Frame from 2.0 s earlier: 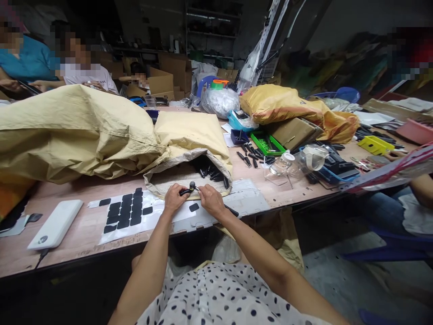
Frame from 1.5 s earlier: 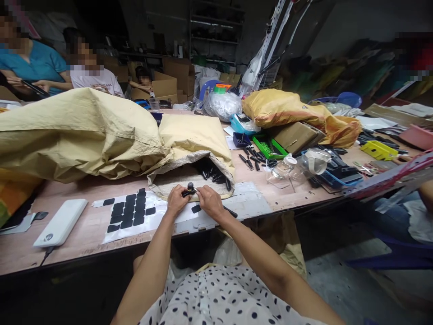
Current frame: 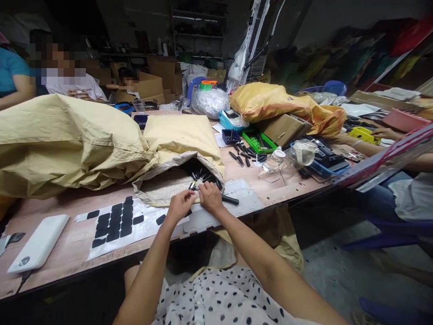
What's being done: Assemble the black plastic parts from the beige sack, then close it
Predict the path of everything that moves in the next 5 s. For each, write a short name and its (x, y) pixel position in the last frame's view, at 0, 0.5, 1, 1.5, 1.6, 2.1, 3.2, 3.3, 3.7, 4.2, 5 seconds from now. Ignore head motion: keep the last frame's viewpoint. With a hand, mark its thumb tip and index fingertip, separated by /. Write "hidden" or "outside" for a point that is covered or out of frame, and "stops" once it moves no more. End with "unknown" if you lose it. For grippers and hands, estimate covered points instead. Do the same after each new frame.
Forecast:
small hammer with black handle: (212, 193) (212, 194) (212, 194) (207, 198) (205, 199) (200, 199) (212, 193) stops
black plastic part: hidden hidden (178, 197) (180, 196) (179, 196) (180, 196) (203, 249) (199, 253) hidden hidden hidden
left hand: (196, 196)/(196, 197) (193, 176)/(190, 173) (177, 200)/(180, 195) (180, 198)/(180, 195) (180, 199)/(180, 195) (180, 199)/(178, 190) (201, 250)/(205, 250) (197, 255)/(200, 256) (192, 266)/(196, 260) (183, 173)/(179, 174) (181, 197)/(181, 194)
right hand: (199, 191)/(198, 188) (199, 191)/(198, 190) (200, 191)/(199, 189) (196, 192)/(192, 189) (193, 193)/(189, 190) (187, 195)/(183, 193) (200, 190)/(198, 188) stops

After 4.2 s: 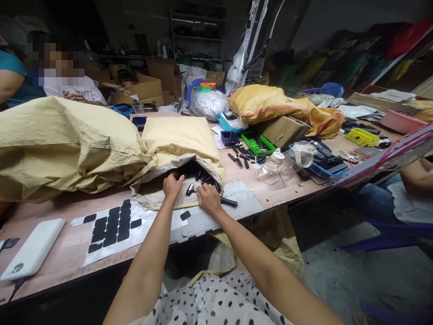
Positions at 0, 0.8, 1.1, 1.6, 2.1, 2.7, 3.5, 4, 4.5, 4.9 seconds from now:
small hammer with black handle: (210, 197) (212, 197) (207, 199) (202, 202) (212, 195) stops
black plastic part: hidden (180, 198) (179, 198) (180, 198) (181, 198) (201, 256) hidden hidden hidden hidden
black plastic part: hidden hidden hidden hidden hidden hidden hidden hidden (165, 183) (182, 204)
left hand: (182, 175)/(178, 176) (180, 200)/(180, 197) (181, 200)/(181, 197) (180, 200)/(181, 197) (181, 201)/(181, 198) (200, 257)/(201, 259) (209, 255)/(208, 259) (165, 174)/(160, 177) (167, 185)/(166, 183) (184, 206)/(184, 203)
right hand: (197, 193)/(196, 191) (199, 192)/(197, 190) (195, 192)/(191, 190) (189, 196)/(186, 195) (199, 189)/(197, 189) stops

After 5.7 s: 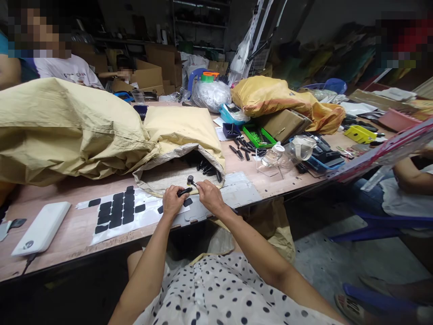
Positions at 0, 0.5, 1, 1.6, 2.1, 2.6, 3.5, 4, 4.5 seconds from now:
black plastic part: (184, 191) (184, 191) (187, 203) hidden hidden hidden hidden hidden hidden
black plastic part: hidden hidden hidden hidden hidden (208, 169) (182, 187) stops
left hand: (185, 193)/(184, 192) (185, 194)/(185, 192) (189, 205)/(189, 204) (205, 239)/(207, 240) (216, 175)/(213, 174) (209, 170)/(207, 171) (180, 190)/(182, 187) stops

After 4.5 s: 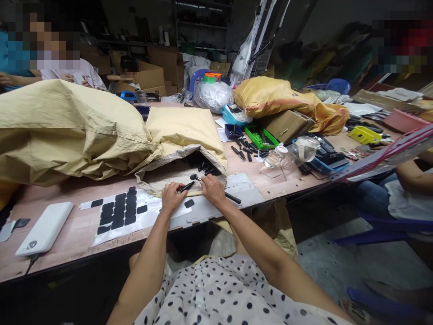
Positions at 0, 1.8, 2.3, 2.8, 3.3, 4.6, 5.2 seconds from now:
small hammer with black handle: (214, 189) (218, 192) (219, 194) (217, 191) (216, 191) (204, 199) (217, 191)
black plastic part: hidden hidden hidden hidden (180, 184) (180, 192) (185, 191)
right hand: (202, 182)/(199, 182) (205, 187)/(205, 187) (206, 189)/(205, 189) (204, 187)/(204, 187) (204, 186)/(204, 184) (191, 192)/(188, 192) (205, 185)/(205, 184)

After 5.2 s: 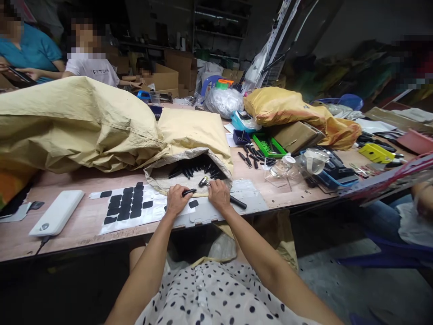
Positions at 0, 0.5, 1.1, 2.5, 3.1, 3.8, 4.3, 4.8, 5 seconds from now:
small hammer with black handle: (221, 194) (221, 193) (219, 194) (214, 197) (210, 200) (220, 192) stops
black plastic part: (189, 191) (203, 244) hidden hidden hidden hidden hidden hidden hidden
black plastic part: hidden hidden hidden (187, 191) (188, 190) (188, 191) (197, 246) hidden hidden
left hand: (189, 193)/(190, 191) (206, 244)/(204, 249) (199, 205)/(200, 206) (188, 193)/(189, 190) (190, 193)/(190, 190) (189, 193)/(188, 191) (198, 251)/(197, 251) (197, 190)/(195, 192) (176, 169)/(173, 168)
right hand: (209, 187)/(208, 187) (208, 187)/(208, 186) (207, 187)/(207, 186) (203, 188)/(199, 187) (199, 190)/(195, 189) (209, 185)/(208, 183) stops

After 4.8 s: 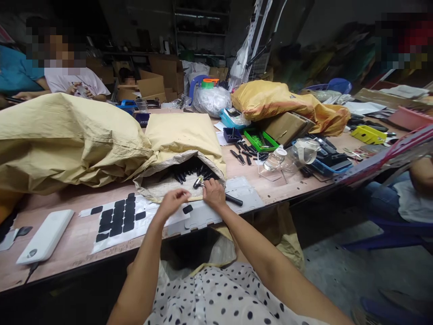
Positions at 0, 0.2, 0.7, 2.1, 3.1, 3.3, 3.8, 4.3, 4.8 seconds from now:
small hammer with black handle: (216, 192) (215, 192) (216, 193) (206, 203) (216, 194) stops
black plastic part: hidden hidden (183, 195) (183, 194) (192, 221) (198, 253) hidden hidden hidden
left hand: (190, 195)/(190, 197) (169, 175)/(166, 174) (184, 195)/(182, 194) (186, 197)/(185, 195) (194, 224)/(194, 221) (200, 255)/(200, 255) (196, 258)/(197, 257) (177, 177)/(177, 179) (181, 192)/(180, 191)
right hand: (204, 188)/(203, 186) (203, 188)/(203, 186) (203, 188)/(203, 186) (195, 194)/(191, 193) (203, 188)/(204, 186) stops

